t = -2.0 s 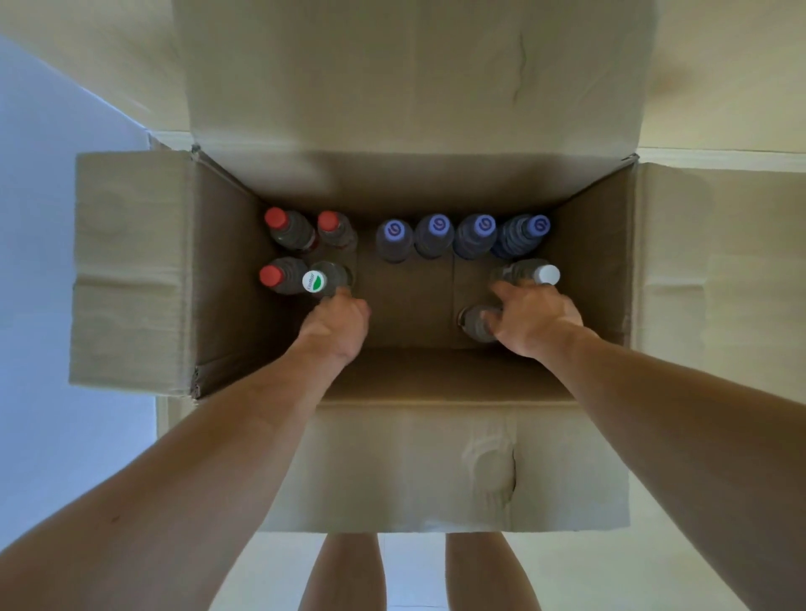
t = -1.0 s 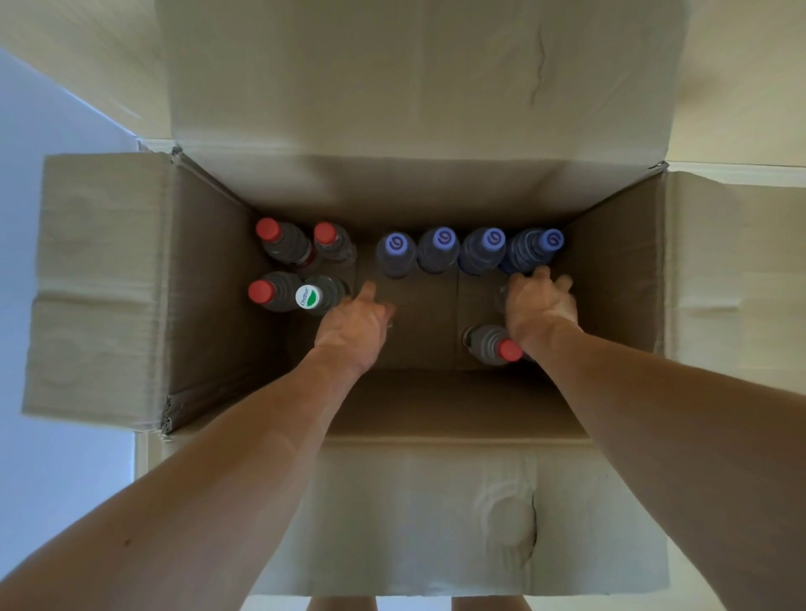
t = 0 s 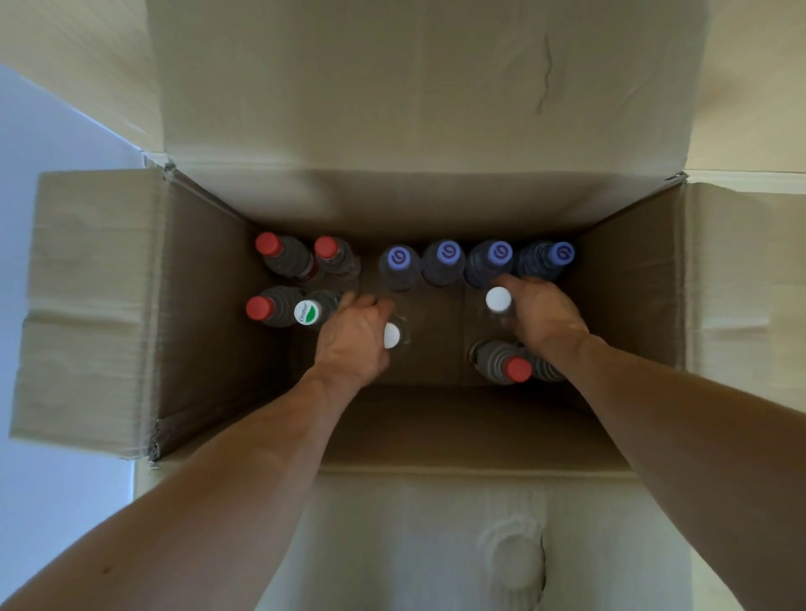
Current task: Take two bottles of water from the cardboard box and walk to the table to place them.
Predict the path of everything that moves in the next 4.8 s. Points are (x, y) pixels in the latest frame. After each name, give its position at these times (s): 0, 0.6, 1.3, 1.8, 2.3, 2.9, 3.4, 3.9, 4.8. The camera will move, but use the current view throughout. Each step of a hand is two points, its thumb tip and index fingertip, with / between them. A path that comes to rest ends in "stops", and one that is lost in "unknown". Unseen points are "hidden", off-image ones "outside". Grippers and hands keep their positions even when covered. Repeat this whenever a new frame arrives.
clear water bottle with white cap and red-white label: (395, 334) (407, 291) (420, 284) (540, 193) hidden hidden hidden hidden hidden
clear water bottle with white cap and red-white label: (500, 307) (491, 274) (552, 298) outside hidden hidden hidden hidden hidden
left hand: (385, 345)/(388, 309) (406, 276)/(417, 231) (466, 117)/(489, 175) outside/(621, 66) unknown
right hand: (504, 314)/(498, 283) (511, 256)/(498, 212) (558, 106)/(482, 173) outside/(676, 82) unknown

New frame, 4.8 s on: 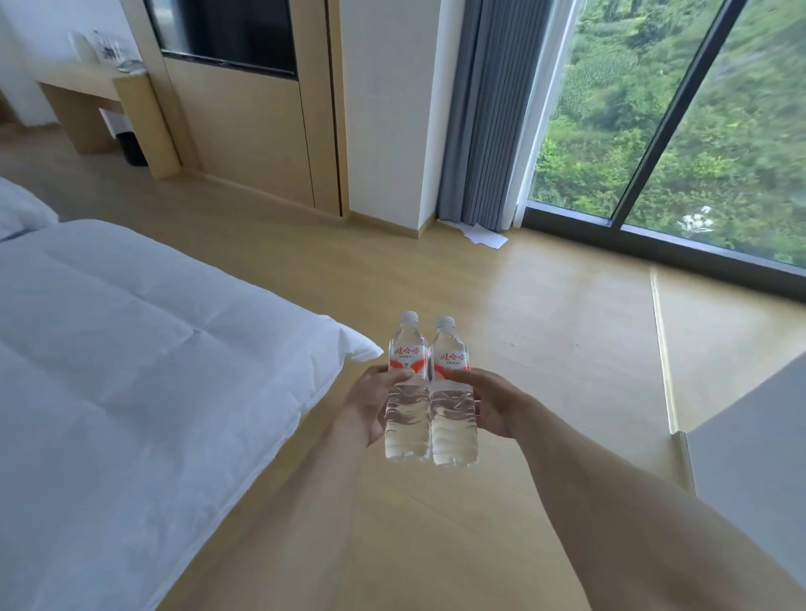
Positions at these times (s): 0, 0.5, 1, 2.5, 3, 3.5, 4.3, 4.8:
clear water bottle with white cap and red-white label: (408, 389) (432, 288) (415, 223) (262, 146) (213, 140) (183, 131) (145, 110) (103, 97)
clear water bottle with white cap and red-white label: (451, 393) (462, 284) (437, 217) (274, 138) (226, 135) (197, 128) (158, 106) (116, 95)
left hand: (413, 378)/(415, 374) (437, 279)/(426, 280) (418, 215)/(409, 218) (262, 137)/(255, 145) (213, 133)/(208, 140) (182, 122)/(180, 131) (143, 102)/(143, 111) (102, 87)/(103, 98)
right hand: (436, 377)/(434, 382) (451, 270)/(451, 280) (428, 205)/(428, 215) (265, 130)/(266, 140) (217, 128)/(220, 136) (188, 121)/(191, 130) (150, 101)/(153, 108) (108, 88)/(113, 97)

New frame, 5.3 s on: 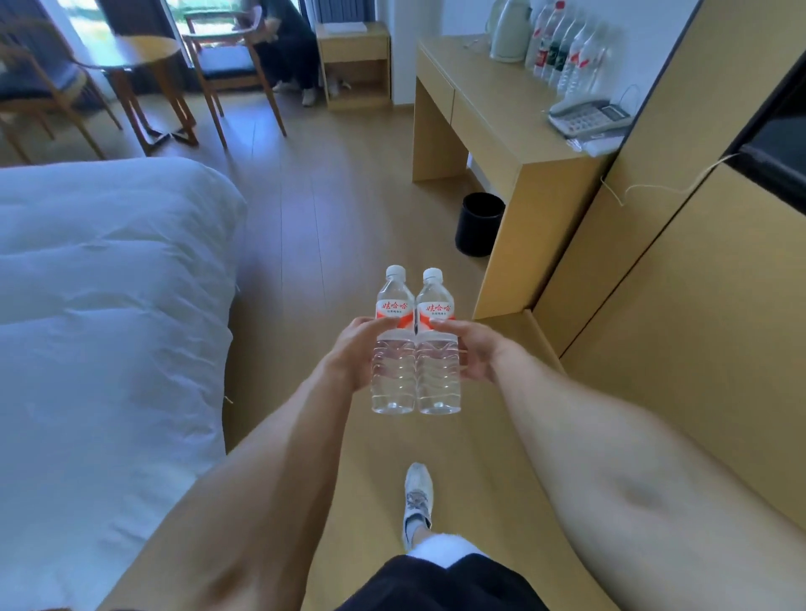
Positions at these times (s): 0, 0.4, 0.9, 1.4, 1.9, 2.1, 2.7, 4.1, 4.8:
clear water bottle with white cap and red-white label: (394, 343) (387, 224) (390, 161) (398, 107) (423, 66) (439, 56) (486, 47) (513, 31) (518, 29)
clear water bottle with white cap and red-white label: (437, 344) (420, 229) (417, 171) (421, 118) (442, 77) (457, 67) (501, 59) (525, 47) (523, 39)
left hand: (412, 321)/(398, 323) (396, 207)/(395, 217) (398, 148)/(400, 159) (406, 96)/(409, 107) (431, 57)/(433, 68) (446, 45)/(446, 58) (494, 38)/(491, 49) (509, 38)/(519, 28) (515, 33)/(528, 22)
right hand: (424, 325)/(425, 334) (410, 206)/(410, 221) (409, 150)/(412, 165) (415, 98)/(416, 111) (439, 61)/(439, 70) (454, 49)/(455, 61) (499, 43)/(504, 54) (515, 44)/(536, 42) (519, 36)/(537, 27)

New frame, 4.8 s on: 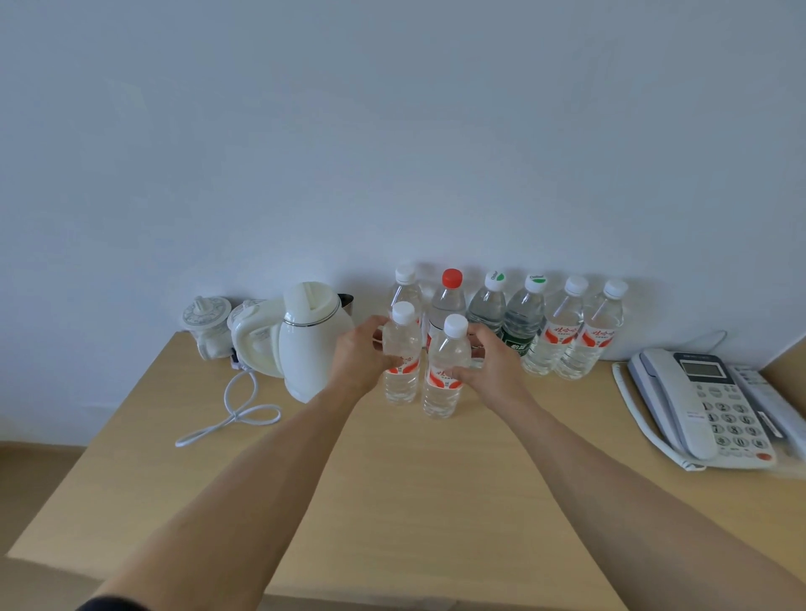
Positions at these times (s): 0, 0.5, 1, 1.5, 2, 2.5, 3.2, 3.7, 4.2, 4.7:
clear water bottle with white cap and red-white label: (447, 369) (446, 355) (444, 348) (442, 346) (442, 345) (443, 345) (443, 349) (443, 349) (443, 349) hidden
left hand: (402, 365)/(393, 326) (402, 357)/(386, 328) (404, 350)/(390, 328) (406, 355)/(391, 328) (408, 353)/(387, 333) (411, 354)/(389, 344) (384, 350)/(379, 320) (421, 285)/(414, 269) (608, 376)/(604, 344) outside
right hand: (444, 375)/(458, 335) (445, 358)/(459, 324) (441, 352)/(460, 318) (439, 350)/(455, 318) (442, 351)/(457, 319) (442, 353)/(460, 320) (458, 351)/(466, 321) (493, 332)/(497, 316) (663, 412)/(672, 391) outside

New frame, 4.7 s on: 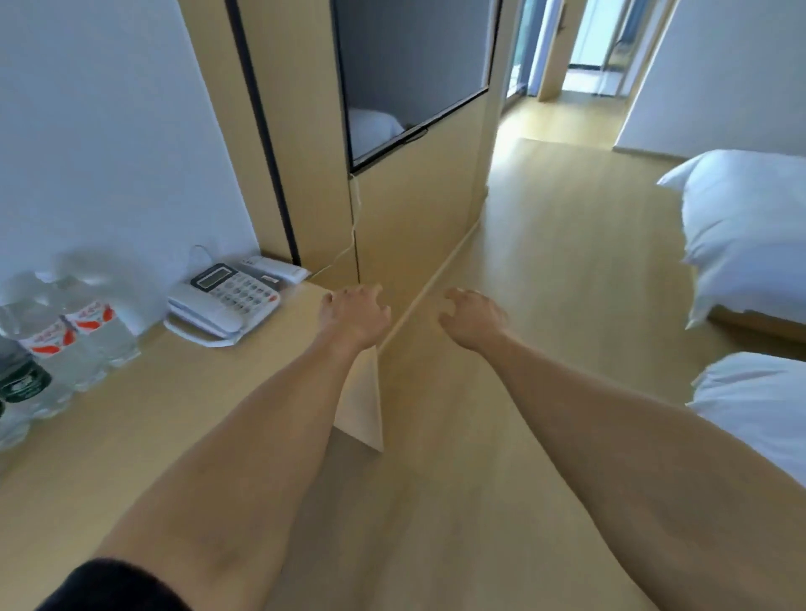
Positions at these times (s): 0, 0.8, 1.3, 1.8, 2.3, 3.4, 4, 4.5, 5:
left hand: (384, 305)/(378, 291) (560, 279)/(555, 271) (592, 237)/(589, 234) (632, 193)/(626, 190) (633, 170)/(627, 169) (640, 111)/(636, 113) (632, 99)/(629, 101) (634, 90)/(632, 92) (642, 77)/(640, 78)
right hand: (438, 315)/(445, 297) (622, 300)/(636, 296) (635, 256)/(647, 255) (668, 206)/(677, 204) (667, 177)/(675, 175) (657, 119)/(661, 119) (646, 105)/(650, 105) (647, 93)/(652, 94) (651, 83)/(655, 84)

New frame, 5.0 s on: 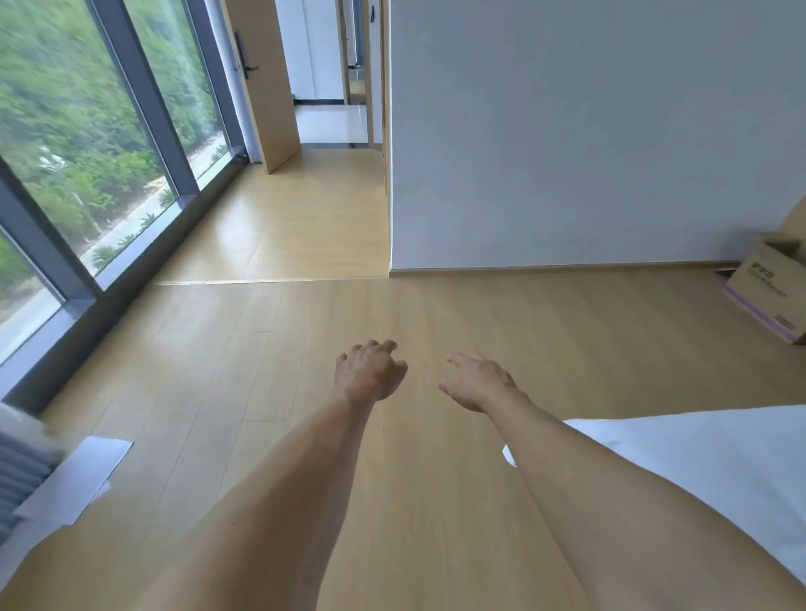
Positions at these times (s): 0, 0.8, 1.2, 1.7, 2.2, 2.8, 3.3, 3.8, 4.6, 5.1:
left hand: (399, 360)/(392, 344) (458, 242)/(457, 239) (509, 226)/(510, 225) (574, 194)/(575, 192) (639, 200)/(643, 200) (700, 189)/(705, 191) (761, 184)/(763, 186) (801, 183)/(800, 186) outside outside
right hand: (440, 380)/(450, 359) (488, 252)/(497, 247) (533, 238)/(546, 235) (598, 215)/(609, 215) (662, 216)/(676, 217) (721, 197)/(736, 199) (777, 196)/(791, 199) outside outside outside

